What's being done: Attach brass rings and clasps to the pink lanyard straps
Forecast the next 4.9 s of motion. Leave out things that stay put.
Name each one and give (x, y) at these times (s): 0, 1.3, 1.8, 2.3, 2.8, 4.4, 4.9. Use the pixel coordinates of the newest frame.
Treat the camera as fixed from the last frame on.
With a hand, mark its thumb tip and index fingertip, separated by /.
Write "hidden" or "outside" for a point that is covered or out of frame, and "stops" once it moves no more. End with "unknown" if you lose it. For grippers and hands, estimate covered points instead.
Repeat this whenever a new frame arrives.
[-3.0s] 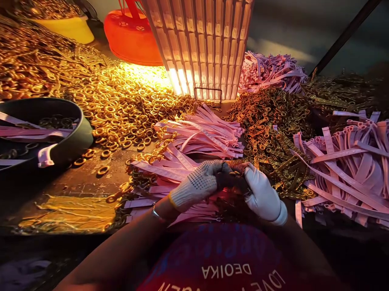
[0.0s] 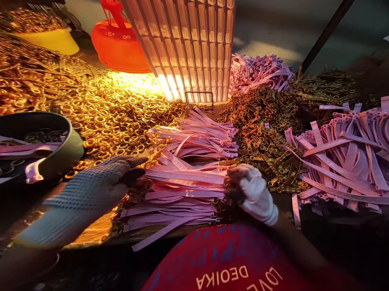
brass clasp: hidden (229, 163) (225, 171) (226, 171) (234, 160) (219, 171) (219, 170)
left hand: (141, 168)/(146, 164) (221, 161)/(224, 170) (224, 169)/(219, 179) (223, 176)/(219, 180) unknown
right hand: (231, 187)/(230, 178) (226, 165)/(228, 148) (225, 179)/(218, 166) (222, 187)/(229, 183) (236, 170)/(232, 169) (222, 176)/(226, 182) (225, 178)/(224, 180)

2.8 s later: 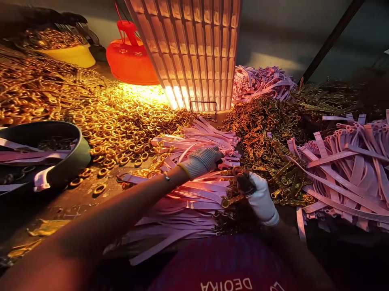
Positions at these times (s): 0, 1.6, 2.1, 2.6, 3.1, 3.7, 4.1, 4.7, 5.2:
pink lanyard strap: hidden hidden hidden hidden (190, 153) (193, 159) (195, 163) (188, 185) hidden
brass clasp: (236, 172) (221, 183) (220, 181) (226, 178) (219, 179) (218, 183) (217, 190) (236, 186) hidden
brass rings: hidden hidden hidden (197, 181) hidden hidden hidden hidden (201, 200)
right hand: (238, 183)/(234, 181) (224, 188)/(228, 194) (226, 190)/(226, 191) (230, 187)/(223, 176) (223, 186)/(221, 189) (227, 188)/(223, 189) (227, 197)/(225, 198) (249, 185)/(247, 181) (273, 165)/(269, 161)

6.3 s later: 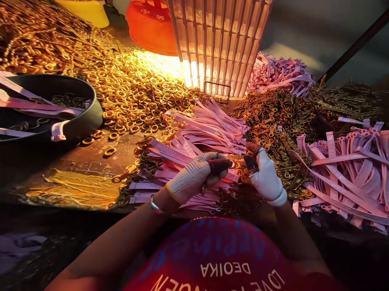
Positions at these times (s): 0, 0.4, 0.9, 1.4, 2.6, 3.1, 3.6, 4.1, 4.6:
pink lanyard strap: hidden hidden hidden (207, 129) (214, 128) (211, 150) hidden hidden hidden
brass clasp: (239, 162) (237, 170) (238, 167) (244, 162) (228, 161) (245, 168) hidden hidden hidden
left hand: (235, 162)/(228, 171) (236, 170)/(231, 176) (237, 165)/(230, 172) (228, 143)/(231, 144) (224, 165)/(222, 173) (184, 140)/(185, 138) (201, 133)/(209, 146) (241, 137)/(251, 159) (240, 159)/(237, 169)
right hand: (244, 160)/(243, 147) (231, 182)/(231, 170) (233, 183)/(237, 181) (249, 172)/(243, 165) (236, 172)/(232, 172) (245, 174)/(245, 176) (276, 166)/(273, 164) (245, 170)/(240, 152) (247, 163)/(246, 143)

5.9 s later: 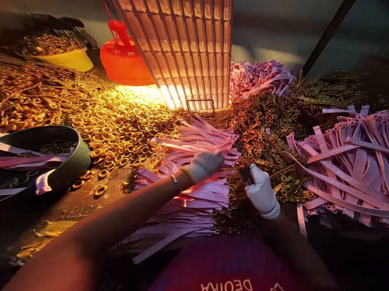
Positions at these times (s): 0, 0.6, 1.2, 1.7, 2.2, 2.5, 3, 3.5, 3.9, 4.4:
pink lanyard strap: (191, 149) (189, 157) (190, 157) (193, 159) (193, 184) hidden hidden hidden hidden hidden
brass clasp: (236, 171) (219, 178) (217, 179) (216, 183) hidden hidden hidden hidden hidden hidden
brass clasp: hidden hidden hidden hidden hidden hidden hidden (261, 166) (239, 195) (249, 189)
brass rings: hidden hidden hidden hidden hidden (193, 198) (191, 206) hidden hidden hidden
left hand: (223, 162)/(222, 161) (215, 182)/(208, 192) (211, 183)/(209, 192) (208, 186)/(205, 190) (167, 157)/(180, 166) (196, 149)/(223, 162) (191, 157)/(225, 167) (220, 195)/(231, 174) (220, 207)/(233, 173) (218, 199)/(236, 176)
right hand: (246, 176)/(240, 166) (222, 187)/(222, 184) (226, 188)/(222, 183) (219, 188)/(221, 187) (262, 168)/(259, 166) (264, 163)/(261, 165) (268, 170)/(259, 161) (262, 174)/(253, 162) (231, 200)/(228, 184) (238, 196)/(242, 175)

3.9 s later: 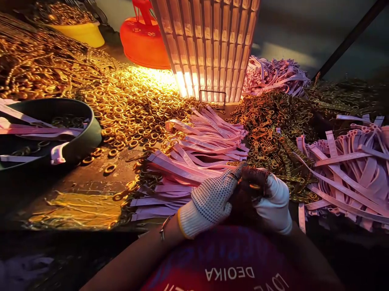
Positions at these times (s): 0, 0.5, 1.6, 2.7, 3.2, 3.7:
brass clasp: (253, 186) (263, 181) (247, 188) (244, 205) (248, 210) (247, 221)
left hand: (229, 196)/(246, 166) (228, 188)/(247, 169) (235, 186)/(237, 186) unknown
right hand: (244, 190)/(244, 175) (250, 188)/(257, 168) (249, 201)/(240, 182) (233, 224)/(226, 198) (238, 226)/(227, 205) (239, 237)/(224, 209)

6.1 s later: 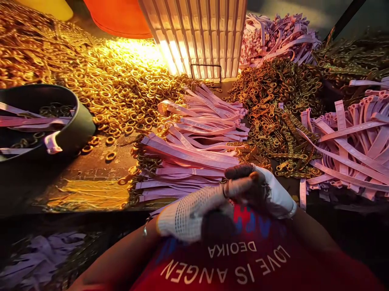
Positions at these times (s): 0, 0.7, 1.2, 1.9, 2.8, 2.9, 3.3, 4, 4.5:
brass clasp: (259, 182) (243, 176) (248, 166) (237, 155) (222, 138) (227, 137) (231, 139) (227, 138) (232, 140)
brass rings: hidden hidden hidden (201, 178) (218, 152) (215, 160) hidden hidden hidden
left hand: (227, 229)/(250, 182) (221, 193)/(240, 161) (231, 202)/(242, 163) (207, 139)/(218, 135) (221, 134)/(220, 133) (223, 139)/(225, 134) (228, 143)/(228, 143) (220, 140)/(224, 141) (220, 138)/(219, 130)
right hand: (241, 190)/(230, 176) (228, 181)/(238, 150) (230, 174)/(242, 143) (230, 177)/(221, 160) (223, 139)/(224, 129) (228, 135)/(229, 125) (230, 136)/(231, 125) (219, 142)/(220, 131) (239, 143)/(229, 133)

